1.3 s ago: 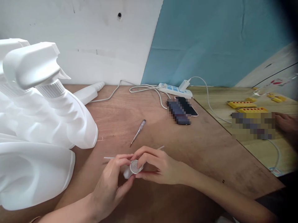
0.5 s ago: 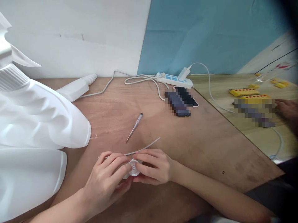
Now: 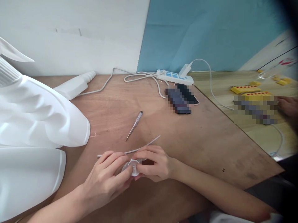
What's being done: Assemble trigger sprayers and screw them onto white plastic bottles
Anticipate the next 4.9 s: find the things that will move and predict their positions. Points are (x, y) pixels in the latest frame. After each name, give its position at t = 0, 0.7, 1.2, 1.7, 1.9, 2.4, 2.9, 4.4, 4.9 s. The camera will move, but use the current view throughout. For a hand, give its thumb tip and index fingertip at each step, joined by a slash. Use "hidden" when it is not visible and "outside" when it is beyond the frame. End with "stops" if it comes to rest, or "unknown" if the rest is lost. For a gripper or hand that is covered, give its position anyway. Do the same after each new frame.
white trigger sprayer head: (132, 168) (132, 167) (132, 168) (133, 166) (132, 165) (129, 164) (128, 164) (120, 170) (124, 164)
thin translucent dip tube: (130, 152) (130, 152) (130, 152) (130, 150) (131, 138) (154, 109) (154, 113) (122, 194) (111, 130)
left hand: (129, 170)/(134, 169) (126, 169)/(132, 167) (123, 175)/(132, 169) (123, 172)/(134, 168) (122, 172)/(132, 168) (122, 171)/(129, 163) (122, 171)/(127, 163) (128, 170)/(135, 155) (128, 168)/(130, 158)
right hand: (135, 176)/(137, 169) (133, 177)/(135, 162) (137, 177)/(137, 159) (152, 140)/(152, 143) (160, 134)/(160, 139) (134, 150)/(130, 150) (133, 154)/(129, 157) (131, 166)/(124, 174) (134, 163)/(125, 161)

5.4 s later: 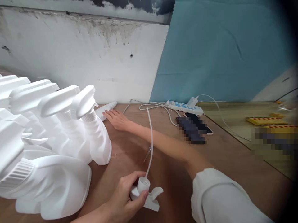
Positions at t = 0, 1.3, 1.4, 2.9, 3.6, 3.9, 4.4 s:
white trigger sprayer head: (145, 195) (145, 196) (145, 196) (128, 178) stops
white plastic bottle: (103, 111) (175, 82) (175, 82) (167, 143) (169, 149) (168, 145) (168, 149)
left hand: (147, 192)/(148, 179) (146, 188)/(145, 183) (146, 188)/(145, 183) (130, 163)/(130, 167) (133, 165)/(129, 168) stops
right hand: (113, 120)/(105, 114) (190, 74)/(183, 78) (191, 74)/(183, 78) (197, 141)/(191, 140) (200, 142)/(196, 141) (197, 147)/(192, 135) (195, 145)/(194, 139)

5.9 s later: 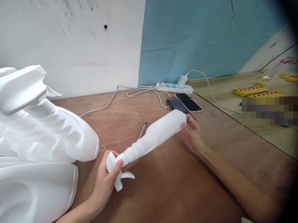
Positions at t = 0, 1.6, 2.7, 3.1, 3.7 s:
white trigger sprayer head: (118, 172) (119, 175) (116, 178) (121, 185) (121, 89)
white plastic bottle: (156, 134) (158, 128) (130, 118) (134, 117) (100, 125)
left hand: (122, 158)/(119, 161) (118, 153)/(125, 166) (114, 156)/(121, 174) (118, 158)/(126, 183) (132, 176)/(135, 182)

